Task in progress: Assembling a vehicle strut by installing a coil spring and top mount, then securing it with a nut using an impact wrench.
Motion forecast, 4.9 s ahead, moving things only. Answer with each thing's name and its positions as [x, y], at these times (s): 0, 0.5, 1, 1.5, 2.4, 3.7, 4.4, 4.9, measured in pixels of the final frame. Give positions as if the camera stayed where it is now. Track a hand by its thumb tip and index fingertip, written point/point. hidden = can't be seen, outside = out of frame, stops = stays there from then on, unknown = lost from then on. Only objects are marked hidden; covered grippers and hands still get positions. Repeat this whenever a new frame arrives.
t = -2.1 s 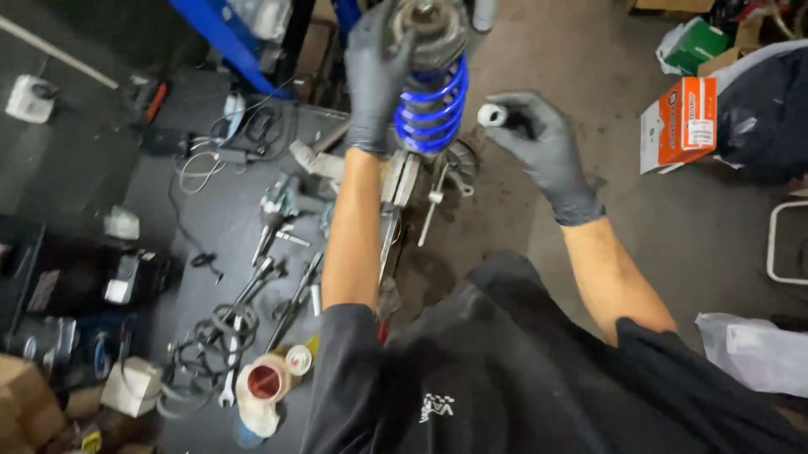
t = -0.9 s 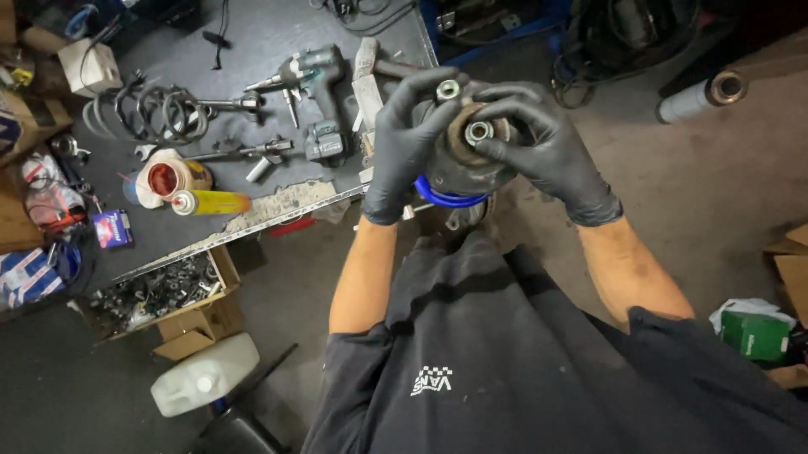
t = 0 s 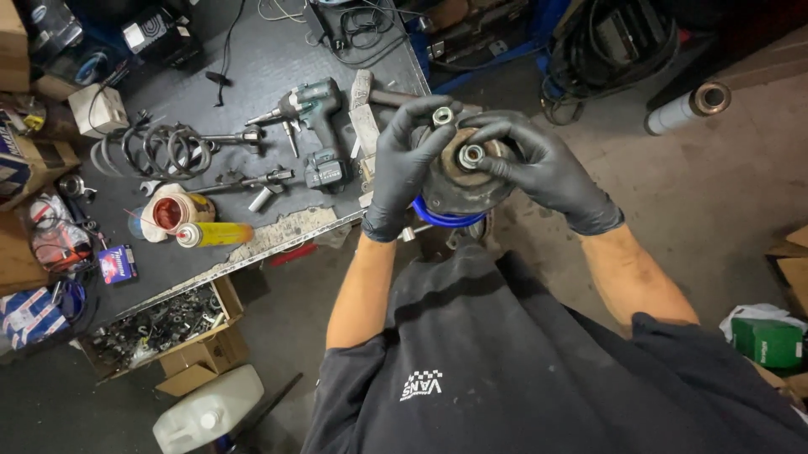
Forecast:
right hand: [473, 159]/[473, 135] [463, 162]/[469, 139] [463, 168]/[467, 144] [465, 165]/[466, 143] [464, 167]/[464, 133] [455, 164]/[474, 151] [451, 159]/[462, 141] [460, 181]/[466, 135]

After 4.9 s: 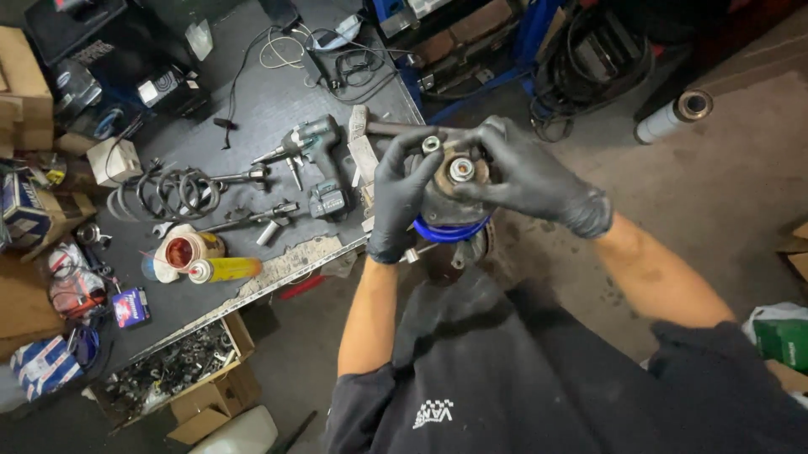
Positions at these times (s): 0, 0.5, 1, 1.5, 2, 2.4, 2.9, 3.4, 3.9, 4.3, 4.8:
small lock nut: [431, 144] [432, 151] [426, 171] [415, 180] [411, 184] [412, 185] [412, 185] [414, 186] stops
left hand: [450, 152]/[439, 128] [445, 156]/[431, 129] [438, 159]/[432, 139] [435, 161]/[430, 144] [433, 164]/[429, 148] [435, 165]/[430, 146] stops
right hand: [455, 196]/[457, 153] [463, 171]/[469, 149] [469, 164]/[465, 144] [463, 172]/[456, 153] [463, 170]/[457, 154] [459, 180]/[449, 159] [463, 181]/[450, 162] [456, 181]/[458, 165] [454, 182]/[452, 166] [455, 185]/[465, 158] [455, 175]/[473, 171]

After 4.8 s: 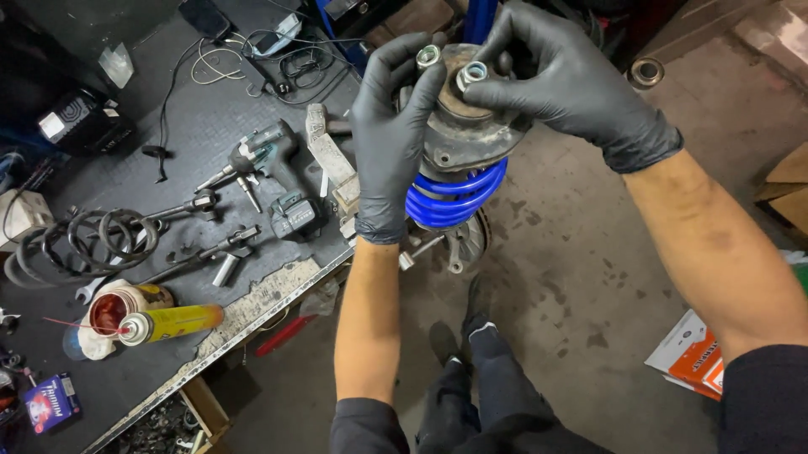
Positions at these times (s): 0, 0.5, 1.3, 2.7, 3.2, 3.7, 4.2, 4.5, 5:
silver flange nut: [473, 76] [473, 74] [463, 74] hidden hidden hidden hidden hidden [447, 72]
small lock nut: [428, 55] [428, 55] [420, 54] [228, 222] [225, 218] stops
teal cordless impact wrench: [280, 174] [280, 174] [280, 174] [257, 168] [255, 160] [267, 173] [316, 215] [310, 200] [306, 202]
chrome socket extension bar: [213, 180] [213, 180] [213, 180] [213, 180] [157, 153] [111, 128] [96, 128] [17, 128] [17, 128]
slim metal socket bit: [250, 194] [250, 194] [250, 194] [250, 194] [250, 194] [250, 194] [250, 194] [250, 194] [239, 181]
left hand: [443, 69]/[429, 42] [442, 69]/[428, 42] [438, 66]/[425, 39] [235, 214]/[230, 213] [229, 208]/[227, 206] [193, 130]/[219, 128] [256, 158]/[260, 171] [260, 186]/[252, 197] [246, 183]/[239, 185]
right hand: [463, 85]/[490, 69] [464, 86]/[478, 68] [463, 80]/[479, 75] [236, 173]/[265, 173] [225, 171]/[252, 163] [234, 180]/[263, 175] [289, 218]/[306, 217] [287, 209]/[303, 205] [275, 210]/[295, 207]

